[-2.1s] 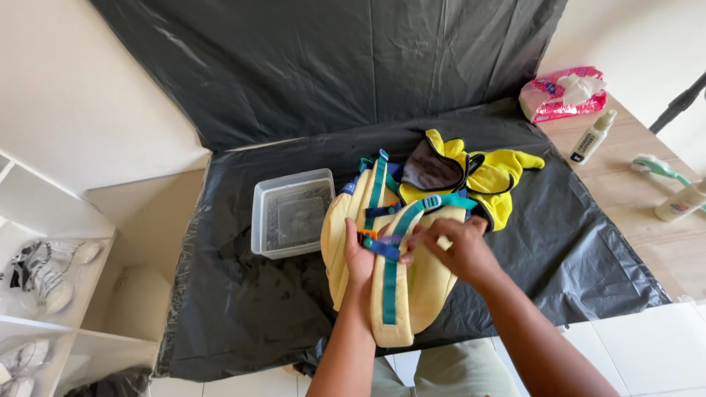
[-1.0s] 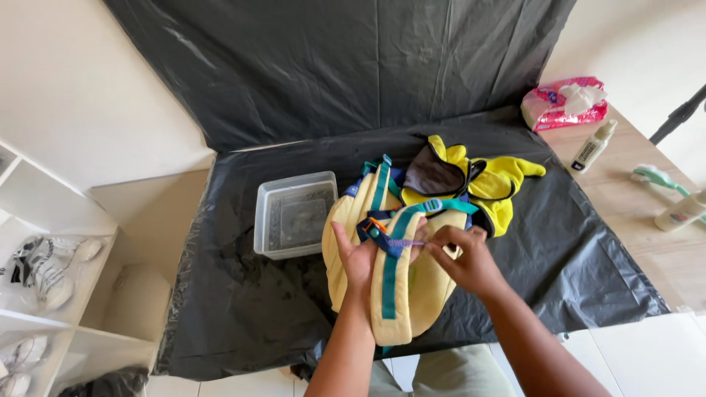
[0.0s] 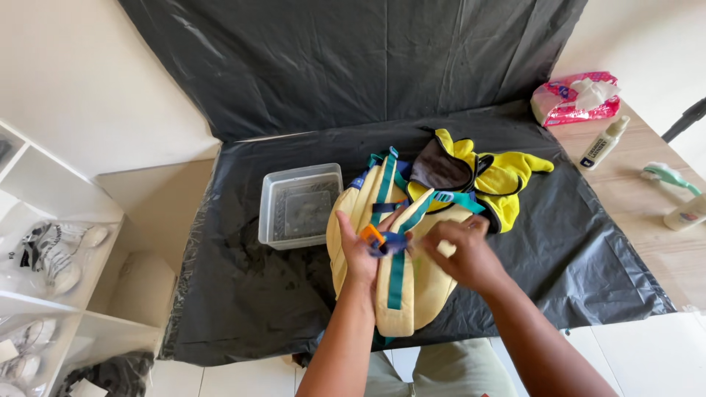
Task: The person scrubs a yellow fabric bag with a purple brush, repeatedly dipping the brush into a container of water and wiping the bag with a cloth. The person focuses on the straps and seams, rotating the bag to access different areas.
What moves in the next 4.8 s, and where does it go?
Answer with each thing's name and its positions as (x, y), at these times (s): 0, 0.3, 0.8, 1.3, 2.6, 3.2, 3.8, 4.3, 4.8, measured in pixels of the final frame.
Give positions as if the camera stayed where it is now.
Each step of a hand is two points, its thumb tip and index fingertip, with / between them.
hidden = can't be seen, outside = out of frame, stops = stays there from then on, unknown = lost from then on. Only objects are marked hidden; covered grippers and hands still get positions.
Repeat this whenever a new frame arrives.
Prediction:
purple brush: (406, 243) (418, 222) (436, 205) (439, 200) (326, 204) (393, 188) (414, 204) (417, 218) (419, 207)
left hand: (337, 210)/(405, 207) (337, 221)/(400, 204) (332, 221)/(395, 216) (350, 220)/(402, 220) (386, 231)/(391, 230) (378, 239)/(390, 218) (350, 208)/(402, 209) (341, 209)/(396, 203) (386, 261)/(398, 209)
right hand: (424, 247)/(431, 248) (429, 225)/(439, 228) (453, 217)/(459, 221) (446, 208)/(454, 213) (349, 194)/(343, 202) (410, 198)/(405, 189) (432, 209)/(442, 210) (437, 223)/(445, 223) (440, 219)/(443, 217)

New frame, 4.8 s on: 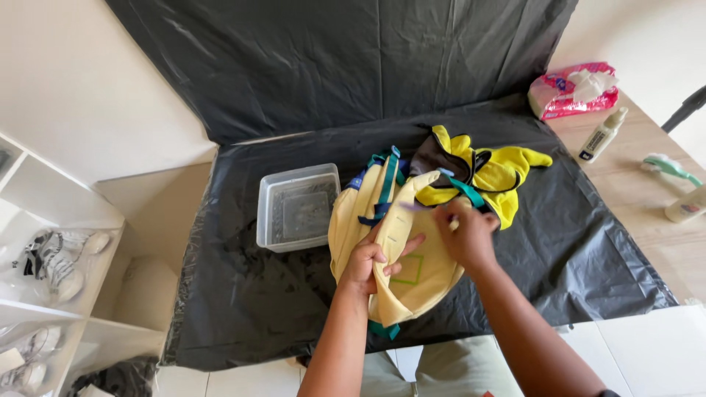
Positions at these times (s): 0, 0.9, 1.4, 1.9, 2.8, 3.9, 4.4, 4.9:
purple brush: (417, 207) (320, 179) (324, 180) (421, 196) (404, 225) (433, 201) (435, 196) (413, 202)
left hand: (384, 263)/(396, 210) (410, 229)/(408, 197) (408, 221)/(404, 203) (405, 218)/(410, 212) (389, 227)/(397, 210) (387, 227)/(397, 204) (386, 229)/(391, 204) (398, 229)/(401, 212)
right hand: (438, 219)/(441, 217) (355, 187)/(336, 179) (344, 181)/(335, 180) (434, 201)/(443, 203) (421, 228)/(428, 225) (450, 208)/(457, 211) (448, 207)/(457, 211) (428, 209)/(434, 214)

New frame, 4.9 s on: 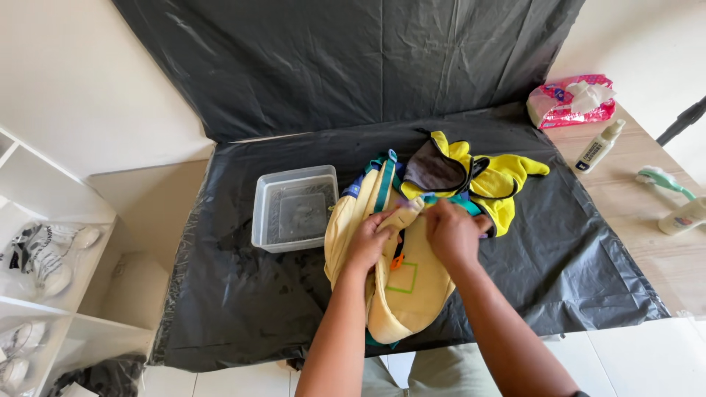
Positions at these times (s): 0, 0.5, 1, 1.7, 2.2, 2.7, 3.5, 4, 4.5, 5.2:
purple brush: (414, 205) (408, 215) (410, 212) (328, 207) (399, 186) (457, 193) (436, 192) (440, 187) (423, 188) (316, 206)
left hand: (398, 232)/(401, 215) (397, 228)/(392, 224) (395, 226)/(391, 221) (391, 213)/(386, 203) (404, 216)/(405, 201) (434, 205)/(432, 190) (402, 188)/(407, 192) (403, 196)/(400, 198) (394, 207)/(389, 206) (409, 207)/(410, 200)
right hand: (428, 213)/(434, 218) (427, 225)/(431, 233) (427, 220)/(435, 229) (353, 210)/(350, 207) (420, 202)/(417, 194) (465, 213)/(470, 203) (450, 212)/(447, 209) (451, 204)/(451, 197) (440, 208)/(437, 206) (332, 204)/(329, 216)

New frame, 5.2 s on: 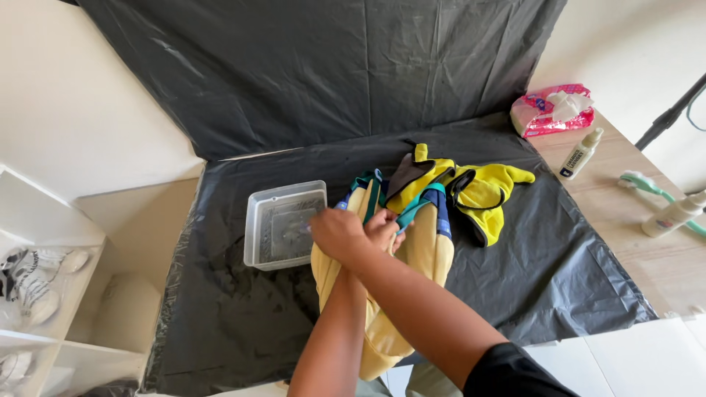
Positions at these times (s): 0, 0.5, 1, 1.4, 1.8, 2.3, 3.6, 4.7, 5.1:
pale yellow backpack: (383, 270) (375, 272) (374, 277) (373, 276) (371, 276) (372, 278) (372, 280) (381, 274) (381, 275)
purple brush: (308, 228) (373, 190) (407, 211) (405, 197) (381, 209) (410, 208) (405, 216) (461, 244) (387, 196)
left hand: (400, 225)/(401, 218) (391, 227)/(391, 206) (378, 201)/(376, 212) (383, 205)/(383, 202) (379, 211)/(387, 203) (385, 206)/(380, 217) (371, 212)/(365, 221) (393, 270)/(370, 250) (394, 266)/(377, 256)
right hand: (323, 226)/(321, 237) (394, 215)/(386, 202) (421, 230)/(422, 229) (416, 210)/(419, 209) (400, 221)/(403, 219) (426, 223)/(426, 223) (422, 241)/(425, 244) (482, 252)/(482, 253) (380, 205)/(391, 172)

